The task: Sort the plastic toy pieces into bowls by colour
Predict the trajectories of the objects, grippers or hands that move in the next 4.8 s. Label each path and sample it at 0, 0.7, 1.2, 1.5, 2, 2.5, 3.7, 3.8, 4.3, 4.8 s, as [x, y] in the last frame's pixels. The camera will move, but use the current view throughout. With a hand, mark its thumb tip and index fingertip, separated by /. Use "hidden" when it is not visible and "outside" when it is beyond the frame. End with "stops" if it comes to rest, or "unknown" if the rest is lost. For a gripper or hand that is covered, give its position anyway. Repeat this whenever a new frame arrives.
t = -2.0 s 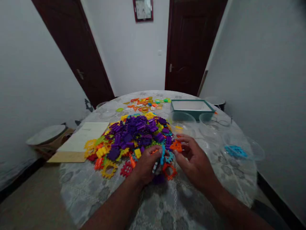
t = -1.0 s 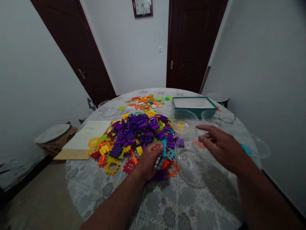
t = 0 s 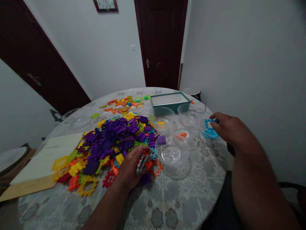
grey gear piece: [144, 164] [146, 165] [152, 145] [146, 108] hidden hidden hidden hidden hidden hidden
grey gear piece: [140, 164] [142, 170] [139, 168] [135, 164] [132, 161] [137, 168] hidden hidden hidden hidden
orange ridged block: hidden hidden hidden hidden [132, 160] [140, 163] [137, 153] [139, 154] [148, 149] [164, 119]
orange toothed frame piece: [139, 155] [140, 154] [137, 153] [139, 153] [141, 153] [143, 152] [136, 146] [138, 146] [141, 147] [142, 150]
left hand: [144, 147]/[148, 151] [146, 153]/[150, 152] [142, 148]/[147, 152] [134, 146]/[141, 149] [120, 144]/[136, 145] [135, 149]/[148, 152] [132, 152]/[135, 141] [134, 153]/[137, 140] [138, 151]/[141, 140] [137, 147]/[141, 144]
right hand: [211, 123]/[209, 120] [151, 167]/[144, 161] [159, 143]/[158, 145] [151, 108]/[151, 108] [142, 143]/[137, 141] [145, 165]/[141, 166] [145, 155]/[138, 146] [143, 164]/[136, 149] [151, 157]/[146, 147] [172, 123]/[170, 113]

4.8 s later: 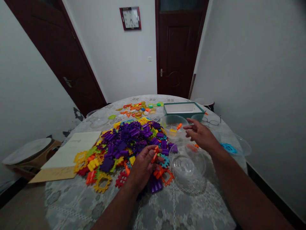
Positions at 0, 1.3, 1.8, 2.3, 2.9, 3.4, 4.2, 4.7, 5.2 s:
orange ridged block: [179, 127] [173, 128] [173, 128] [174, 129] [197, 130] [205, 150] stops
orange toothed frame piece: [155, 154] [198, 137] [194, 144] stops
orange ridged block: [159, 172] [159, 172] [159, 172] [159, 172] [159, 172] [159, 172] [155, 169] [152, 169] [151, 167]
left hand: [154, 150]/[157, 148] [161, 160]/[161, 151] [159, 159]/[160, 154] [162, 167]/[159, 153] [158, 162]/[154, 150] [140, 184]/[130, 164] [149, 188]/[135, 160] [150, 175]/[138, 157] [150, 169]/[139, 158]
right hand: [187, 131]/[186, 121] [202, 136]/[197, 132] [178, 123]/[176, 122] [168, 131]/[168, 127] [196, 131]/[198, 129] [165, 204]/[157, 184] [159, 185]/[155, 168] [159, 184]/[154, 170] [160, 181]/[154, 171]

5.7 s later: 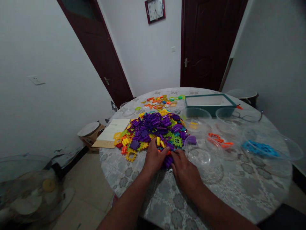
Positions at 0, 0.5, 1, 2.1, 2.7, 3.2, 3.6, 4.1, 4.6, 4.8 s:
orange ridged block: [169, 153] hidden hidden [185, 159] [185, 162] [188, 166] [185, 181] [217, 125] hidden hidden
yellow ridged block: [160, 142] [166, 144] [166, 143] [149, 136] [149, 131] [156, 128] [159, 130] [163, 133] [170, 137] [171, 138]
solid red gear piece: hidden hidden hidden [156, 133] [157, 126] [162, 124] [168, 128] [173, 131] [179, 138] [181, 139]
purple square lattice piece: hidden hidden hidden [155, 155] [155, 150] [156, 149] [161, 159] [163, 164] [164, 179] [164, 179]
red square lattice piece: hidden hidden hidden [156, 145] [157, 141] [159, 146] [164, 146] [166, 151] [168, 158] [169, 159]
left hand: [167, 148]/[160, 139] [173, 148]/[163, 135] [168, 145]/[164, 134] [155, 135]/[151, 128] [157, 130]/[153, 123] [162, 128]/[161, 121] [166, 130]/[163, 123] [171, 133]/[168, 125] [178, 141]/[177, 130] [179, 141]/[179, 131]
right hand: [174, 163]/[171, 153] [174, 163]/[170, 153] [175, 163]/[168, 153] [174, 164]/[166, 153] [173, 169]/[165, 161] [191, 175]/[181, 164] [188, 187]/[182, 181] [220, 122]/[219, 118] [189, 142]/[183, 134] [189, 142]/[181, 136]

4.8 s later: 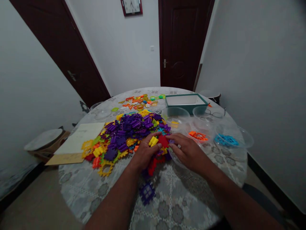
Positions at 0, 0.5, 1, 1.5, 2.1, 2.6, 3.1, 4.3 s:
yellow ridged block: [153, 142] [150, 140] [145, 137] [143, 136] [143, 135] [145, 136] [144, 137] [153, 140]
solid red gear piece: [163, 141] [183, 144] [182, 158] stops
purple square lattice piece: [147, 193] [147, 193] [145, 192] [143, 190] [144, 181] [183, 141] [189, 98] [172, 105]
red square lattice piece: [152, 166] [151, 165] [149, 158] [148, 157] [148, 155] [149, 158] [149, 158] [153, 166]
left hand: [162, 145]/[161, 133] [159, 143]/[158, 133] [153, 138]/[151, 129] [152, 136]/[149, 127] [151, 136]/[148, 127] [153, 136]/[149, 128] [153, 137]/[149, 128] [161, 141]/[158, 131]
right hand: [171, 145]/[163, 139] [183, 139]/[186, 144] [153, 214]/[144, 211] [148, 209]/[147, 207] [152, 195]/[147, 191] [187, 143]/[180, 136] [193, 101]/[191, 94] [218, 118]/[213, 116]

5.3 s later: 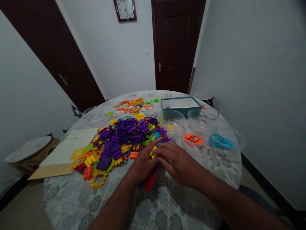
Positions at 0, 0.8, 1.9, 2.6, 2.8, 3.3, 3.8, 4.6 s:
yellow ridged block: [153, 152] [169, 124] hidden hidden hidden hidden hidden hidden
purple gear piece: hidden hidden [158, 148] [179, 107] [182, 105] [181, 108] stops
orange ridged block: hidden hidden [151, 159] [150, 157] [149, 157] [148, 160] [156, 155] [189, 138]
red square lattice piece: [150, 183] [149, 170] [147, 171] [145, 170] [145, 170] [146, 170] [145, 170] [146, 167]
left hand: [163, 158]/[162, 140] [153, 142]/[154, 140] [141, 139]/[156, 143] [140, 138]/[153, 141] [138, 138]/[152, 141] [135, 138]/[152, 139] [136, 137]/[154, 139] [134, 137]/[150, 140]
right hand: [160, 159]/[152, 157] [184, 127]/[178, 123] [163, 150]/[157, 149] [192, 119]/[191, 110] [185, 129]/[179, 127] [157, 169]/[149, 163] [162, 159]/[158, 157] [153, 185]/[138, 179]

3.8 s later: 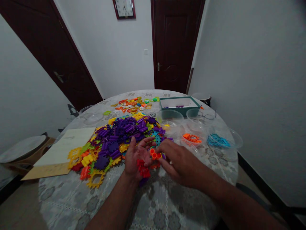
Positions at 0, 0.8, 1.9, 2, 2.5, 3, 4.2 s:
orange ridged block: [155, 154] [188, 137] hidden hidden hidden hidden hidden
red square lattice piece: [143, 169] [144, 166] [181, 162] stops
purple ridged block: hidden hidden [144, 173] [143, 172] [141, 165] [154, 165] hidden
left hand: [135, 136]/[153, 138] [133, 136]/[150, 139] [149, 182]/[143, 162] [148, 177]/[143, 162] [143, 170]/[140, 162] [155, 171]/[151, 152] [138, 176]/[138, 162]
right hand: [161, 158]/[158, 156] [152, 184]/[137, 178] [188, 151]/[179, 144] [189, 150]/[180, 144] [181, 158]/[172, 150] [154, 169]/[150, 163] [177, 102]/[180, 99]

